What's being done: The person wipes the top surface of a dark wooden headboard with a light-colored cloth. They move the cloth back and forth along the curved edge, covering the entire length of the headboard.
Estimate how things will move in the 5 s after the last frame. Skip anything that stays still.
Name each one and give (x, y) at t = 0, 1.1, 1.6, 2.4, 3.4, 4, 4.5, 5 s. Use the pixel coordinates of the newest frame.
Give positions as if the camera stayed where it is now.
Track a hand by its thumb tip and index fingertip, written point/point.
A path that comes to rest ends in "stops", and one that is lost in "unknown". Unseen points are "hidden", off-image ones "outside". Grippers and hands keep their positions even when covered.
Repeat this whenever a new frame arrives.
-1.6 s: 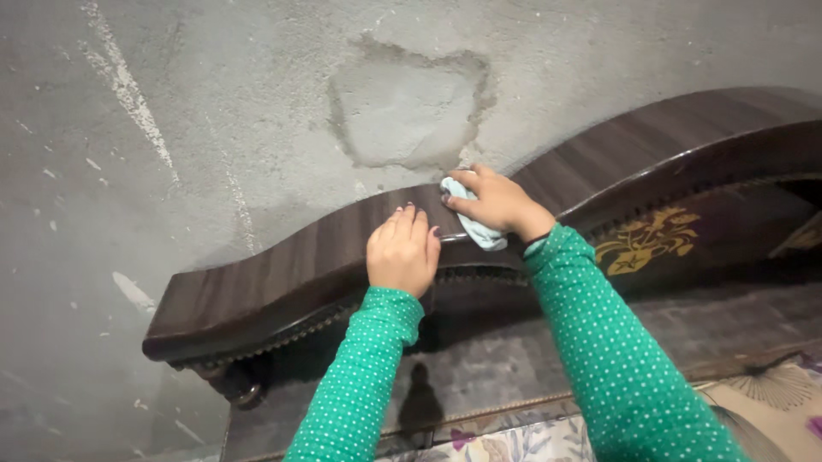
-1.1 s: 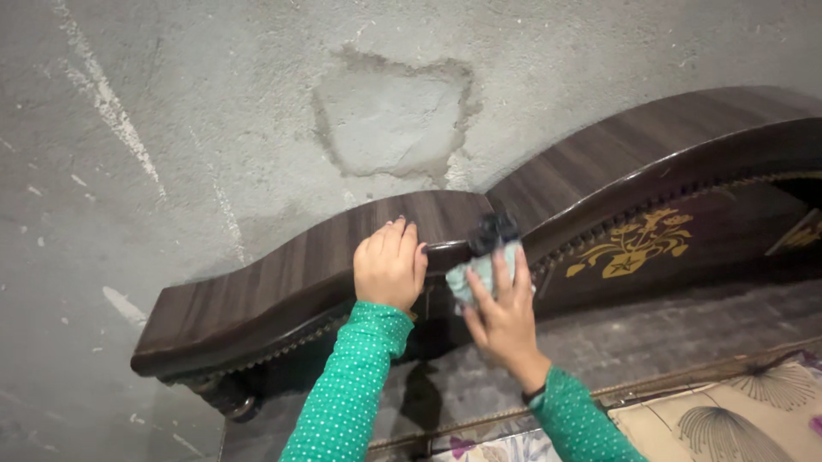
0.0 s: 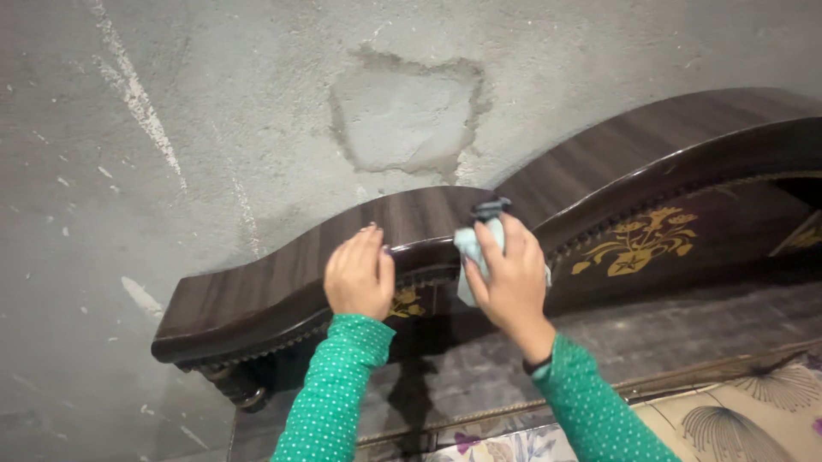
light blue and navy cloth: (483, 250) (479, 241) (402, 249) (340, 249) (389, 229) (180, 312) (386, 231) (220, 298)
left hand: (386, 253)/(378, 232) (372, 262)/(363, 235) (382, 256)/(367, 221) (358, 258)/(340, 237) (435, 251)/(414, 226) (199, 312)/(189, 304) (437, 244)/(420, 220) (227, 302)/(217, 286)
right hand: (469, 263)/(476, 226) (462, 228)/(468, 202) (422, 222)/(406, 199) (477, 215)/(476, 203) (477, 219)/(474, 207) (476, 218)/(472, 208) (478, 217)/(475, 207) (475, 218)/(473, 216)

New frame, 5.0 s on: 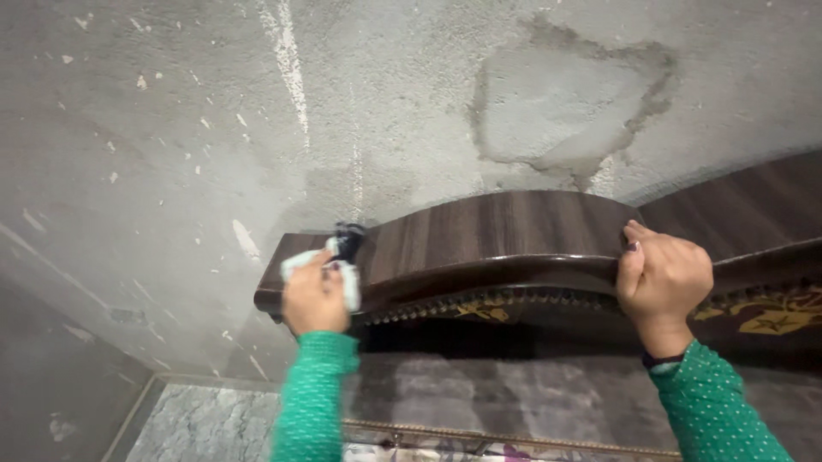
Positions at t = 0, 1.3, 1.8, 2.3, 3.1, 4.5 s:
light blue and navy cloth: (327, 264) (309, 251) (372, 241) (533, 214) (365, 231) (430, 227)
left hand: (334, 270)/(326, 252) (303, 244)/(290, 237) (407, 251)/(398, 237) (562, 236)/(551, 202) (379, 239)/(366, 229) (450, 239)/(436, 222)

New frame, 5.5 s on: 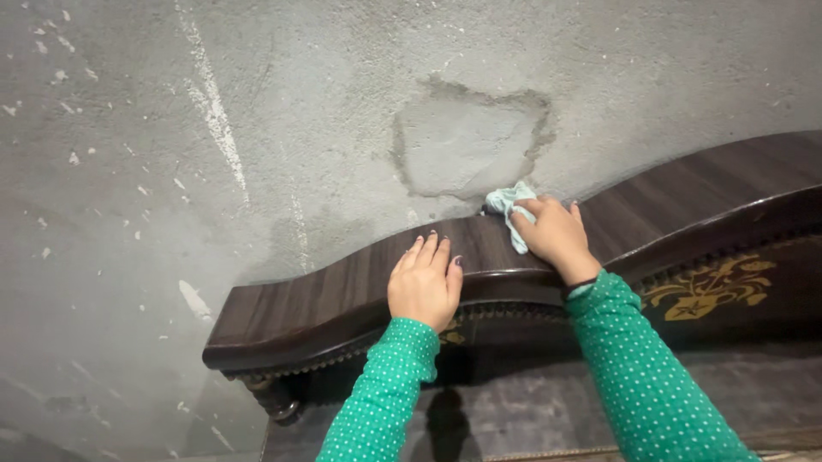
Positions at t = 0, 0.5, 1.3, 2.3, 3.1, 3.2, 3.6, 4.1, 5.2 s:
light blue and navy cloth: (514, 212) (557, 262) (608, 385) (724, 300) (607, 219) (615, 246) (633, 258) outside (679, 228)
left hand: (455, 262)/(444, 240) (455, 264)/(446, 242) (608, 339)/(594, 323) (670, 359)/(685, 299) (564, 262)/(552, 252) stops
right hand: (511, 214)/(514, 204) (564, 281)/(564, 264) (685, 297)/(621, 318) (599, 317)/(633, 280) (560, 235)/(566, 223) (569, 256)/(573, 239) (598, 274)/(630, 235) outside (657, 244)/(683, 209)

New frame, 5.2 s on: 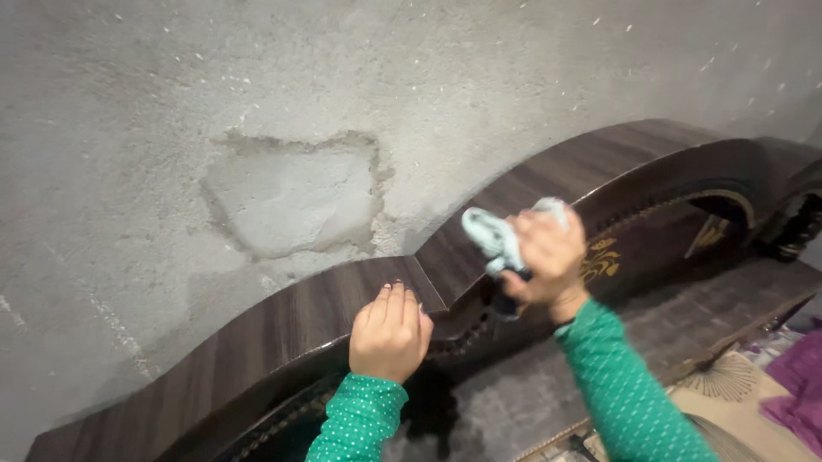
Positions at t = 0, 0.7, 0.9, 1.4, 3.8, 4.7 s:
light blue and navy cloth: (511, 246) (471, 269) (456, 274) (588, 176) (672, 106) (673, 114)
left hand: (419, 305)/(407, 288) (428, 318)/(410, 289) (427, 322)/(413, 290) (427, 303)/(415, 278) (570, 239)/(540, 212) (639, 137)/(623, 90)
right hand: (496, 266)/(510, 226) (456, 276)/(476, 251) (438, 293)/(452, 267) (588, 163)/(597, 164) (671, 113)/(658, 96) (689, 115)/(666, 106)

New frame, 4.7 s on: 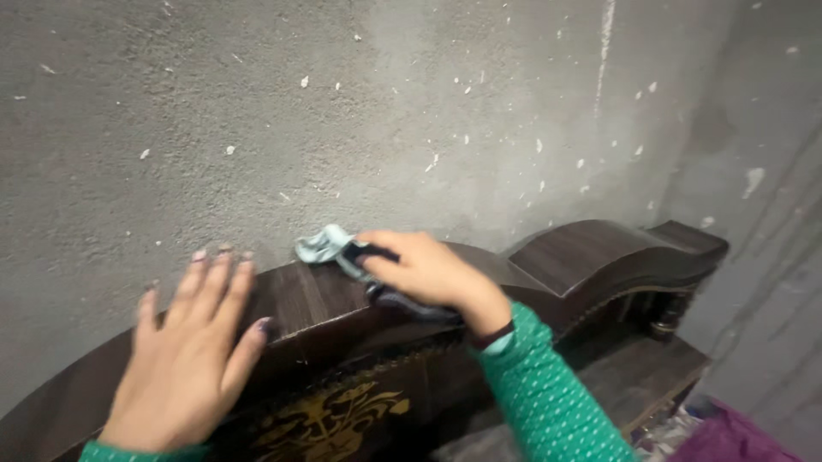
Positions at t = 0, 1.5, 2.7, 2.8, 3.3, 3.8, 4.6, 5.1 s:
light blue and navy cloth: (360, 261) (628, 328) (549, 268) (567, 271) (494, 274) (304, 350) (536, 274) (220, 389)
left hand: (265, 326)/(247, 252) (311, 343)/(297, 295) (325, 345)/(311, 317) (324, 344)/(310, 318) (307, 355)/(301, 334) (195, 431)/(187, 404) (213, 424)/(192, 406) outside/(183, 433)
right hand: (371, 263)/(359, 244) (658, 302)/(617, 282) (557, 265)/(566, 257) (574, 267)/(582, 264) (487, 271)/(509, 262) (291, 387)/(314, 329) (540, 256)/(552, 261) (220, 421)/(236, 353)

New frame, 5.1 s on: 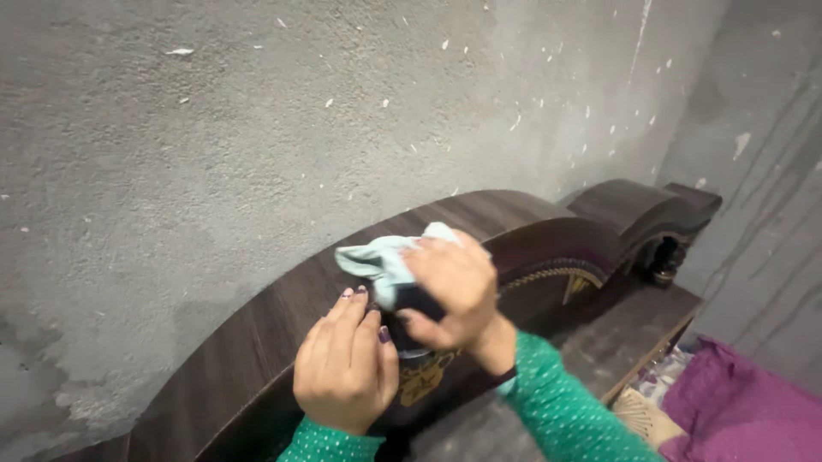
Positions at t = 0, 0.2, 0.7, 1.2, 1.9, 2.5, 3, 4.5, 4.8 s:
light blue and navy cloth: (401, 276) (480, 225) (554, 199) (355, 269) (540, 189) (271, 304) (506, 190) hidden (207, 356)
left hand: (382, 332)/(372, 310) (382, 328)/(374, 309) (399, 325)/(376, 305) (380, 328)/(365, 334) (394, 327)/(373, 335) (378, 359)/(345, 322) (364, 370)/(344, 330) (257, 457)/(225, 427) outside/(212, 450)
right hand: (403, 299)/(411, 249) (498, 227)/(501, 208) (540, 194)/(546, 189) (341, 287)/(336, 259) (535, 182)/(541, 182) (275, 331)/(273, 312) (502, 191)/(509, 181) unknown

